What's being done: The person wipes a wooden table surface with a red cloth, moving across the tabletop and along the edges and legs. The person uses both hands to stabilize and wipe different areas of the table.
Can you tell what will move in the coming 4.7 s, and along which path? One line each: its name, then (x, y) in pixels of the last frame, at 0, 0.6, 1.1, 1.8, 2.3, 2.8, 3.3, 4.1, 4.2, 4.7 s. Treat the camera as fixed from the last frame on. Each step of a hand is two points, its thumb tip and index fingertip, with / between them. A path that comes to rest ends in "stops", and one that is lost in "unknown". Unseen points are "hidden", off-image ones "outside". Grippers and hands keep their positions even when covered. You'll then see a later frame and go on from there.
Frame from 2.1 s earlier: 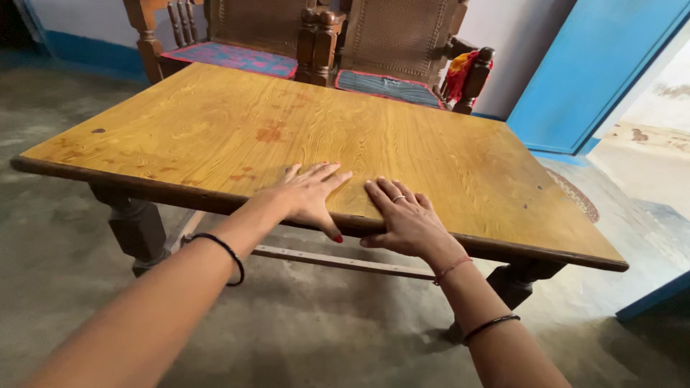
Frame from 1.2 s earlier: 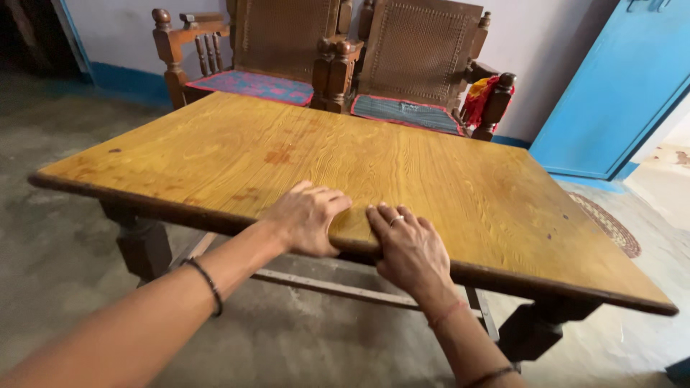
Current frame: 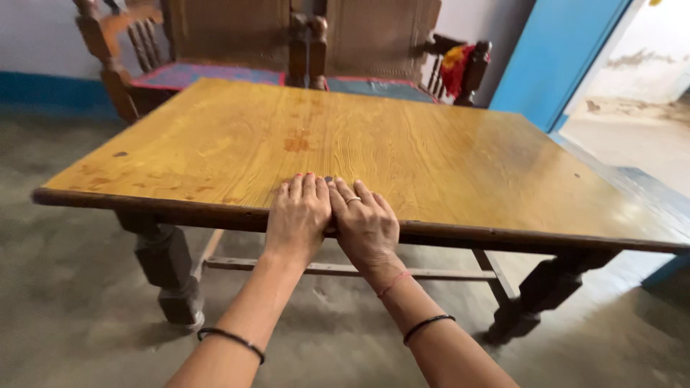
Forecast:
wooden table with yellow top: (356, 156) (362, 138) (361, 130) (358, 135) (358, 124) (345, 130) (337, 122) stops
left hand: (310, 206)/(313, 180) (391, 246)/(369, 174) (407, 217)/(394, 153) (361, 221)/(343, 163) (345, 208)/(322, 168) (358, 177)/(329, 143) (365, 163)/(341, 135) (382, 137)/(351, 124) (393, 127)/(365, 111) (427, 111)/(409, 92)
right hand: (341, 201)/(334, 181) (454, 245)/(457, 180) (506, 202)/(479, 165) (508, 199)/(492, 160) (499, 200)/(485, 161) (498, 226)/(479, 167) (520, 179)/(485, 165) (476, 163)/(463, 145) (461, 145)/(456, 133) (471, 57)/(464, 57)

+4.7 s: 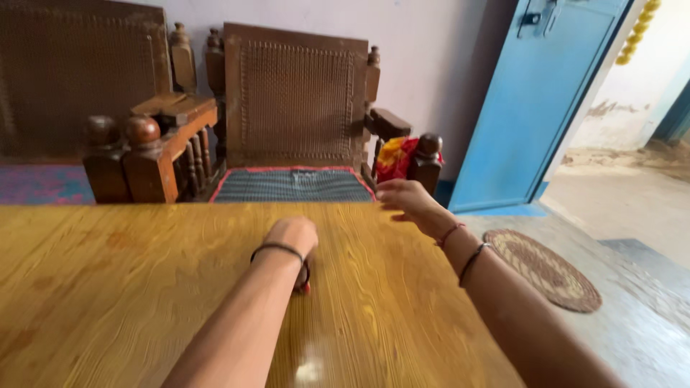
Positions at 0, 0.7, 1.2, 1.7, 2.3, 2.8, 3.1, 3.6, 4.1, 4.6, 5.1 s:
red and yellow cloth: (396, 158) (383, 160) (456, 257) (420, 290) (147, 267) (392, 286) (215, 246) (351, 224) (269, 291) (344, 215) (458, 304)
left hand: (319, 278)/(298, 243) (318, 288)/(293, 257) (316, 282)/(292, 252) (293, 261)/(280, 214) (108, 230)/(122, 209) (99, 232)/(104, 225) (83, 227)/(92, 214) (90, 234)/(90, 217) (93, 238)/(84, 222) (91, 241)/(87, 214) (86, 243)/(82, 216)
right hand: (379, 195)/(373, 189) (381, 164)/(376, 156) (492, 157)/(471, 140) (387, 276)/(404, 237) (70, 297)/(101, 255) (358, 283)/(378, 246) (170, 273)/(178, 252) (329, 214)/(334, 215) (226, 309)/(240, 267) (323, 218)/(320, 202) (423, 292)/(442, 274)

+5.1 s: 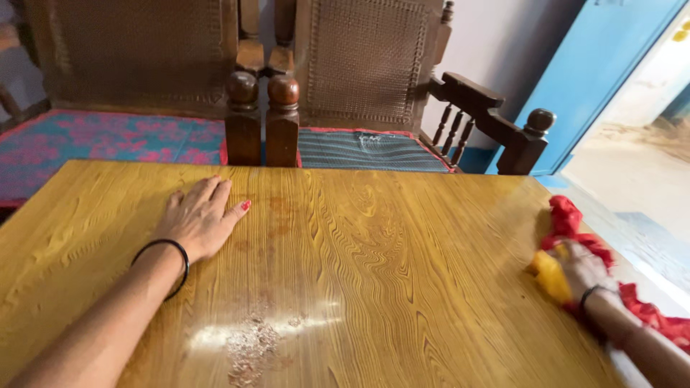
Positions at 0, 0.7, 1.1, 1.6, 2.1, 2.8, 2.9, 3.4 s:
red and yellow cloth: (582, 269) (491, 181) (572, 218) (475, 348) (478, 229) (520, 247) (464, 227) (431, 344)
left hand: (242, 208)/(224, 179) (244, 212)/(222, 185) (241, 212)/(219, 186) (243, 204)/(225, 182) (241, 201)/(233, 188) (255, 200)/(238, 179) (252, 197)/(236, 179) (234, 189)/(234, 192)
right hand: (546, 257)/(558, 241) (459, 181)/(458, 166) (553, 206)/(559, 195) (439, 387)/(427, 344) (446, 221)/(442, 205) (458, 205)/(462, 199) (401, 197)/(407, 192) (372, 345)/(362, 324)

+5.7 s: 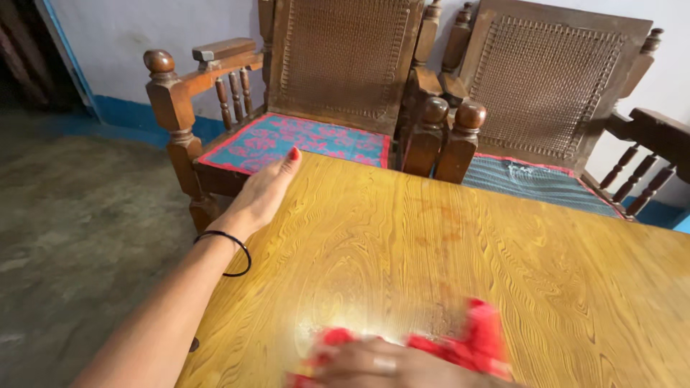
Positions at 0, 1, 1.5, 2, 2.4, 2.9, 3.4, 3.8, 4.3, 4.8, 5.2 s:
red and yellow cloth: (426, 350) (376, 262) (622, 273) (374, 265) outside (536, 291) outside outside (627, 386) outside outside
left hand: (295, 156)/(293, 171) (335, 194)/(322, 160) (336, 208)/(322, 181) (325, 190)/(315, 162) (338, 219)/(331, 183) (468, 254)/(444, 208) (573, 249)/(536, 208) (577, 246)/(539, 208) (576, 230)/(549, 214) (591, 247)/(566, 220) (572, 250)/(557, 219)
right hand: (431, 339)/(339, 339) (330, 256)/(315, 232) (602, 249)/(612, 236) (329, 244)/(316, 223) (678, 310)/(660, 280) (495, 255)/(483, 225) outside outside (580, 335)/(574, 297) outside outside/(634, 379)

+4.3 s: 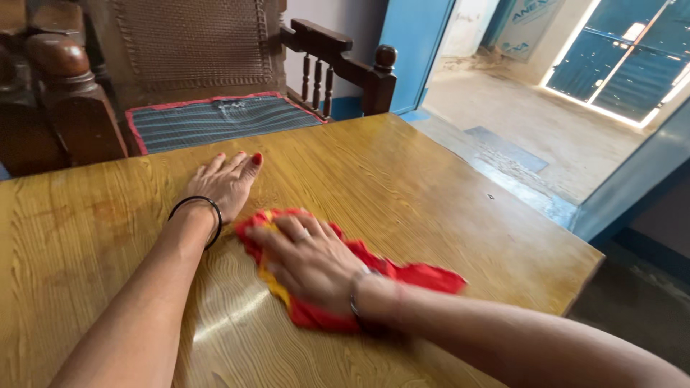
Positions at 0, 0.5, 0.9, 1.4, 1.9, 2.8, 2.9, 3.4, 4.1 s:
red and yellow cloth: (329, 278) (494, 210) (386, 324) (536, 233) (505, 385) outside outside outside hidden
left hand: (259, 162)/(244, 152) (278, 172)/(260, 152) (269, 180)/(253, 153) (262, 208)/(231, 174) (302, 289)/(255, 250) outside outside outside unknown
right hand: (289, 259)/(272, 229) (482, 191)/(487, 175) (341, 335)/(311, 285) (524, 217)/(514, 193) outside outside outside outside unknown

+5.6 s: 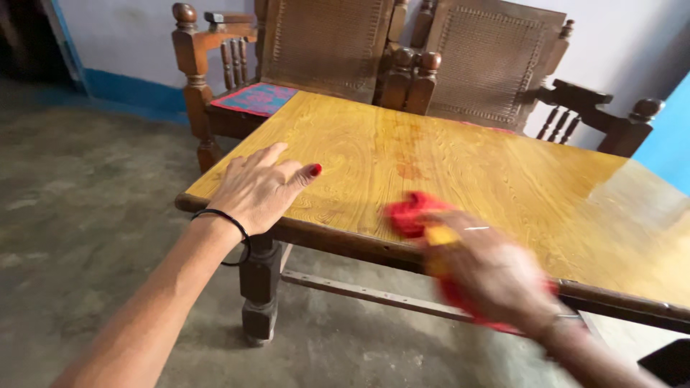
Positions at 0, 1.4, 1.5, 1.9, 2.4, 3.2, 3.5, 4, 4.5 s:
red and yellow cloth: (453, 253) (644, 230) (564, 195) (329, 187) (482, 263) (324, 264) (279, 279) (261, 276) (268, 284)
left hand: (314, 170)/(294, 182) (302, 160)/(278, 173) (301, 157)/(279, 173) (265, 133)/(254, 125) (281, 186)/(272, 186) (287, 182)/(265, 190) (288, 187)/(268, 184) (283, 195)/(267, 188) (283, 193)/(272, 187)
right hand: (445, 256)/(439, 220) (568, 211)/(579, 206) (518, 189)/(524, 183) (250, 177)/(243, 162) (450, 284)/(440, 250) (246, 282)/(233, 268) (252, 312)/(240, 301) (252, 319)/(239, 313) (285, 262)/(306, 243)

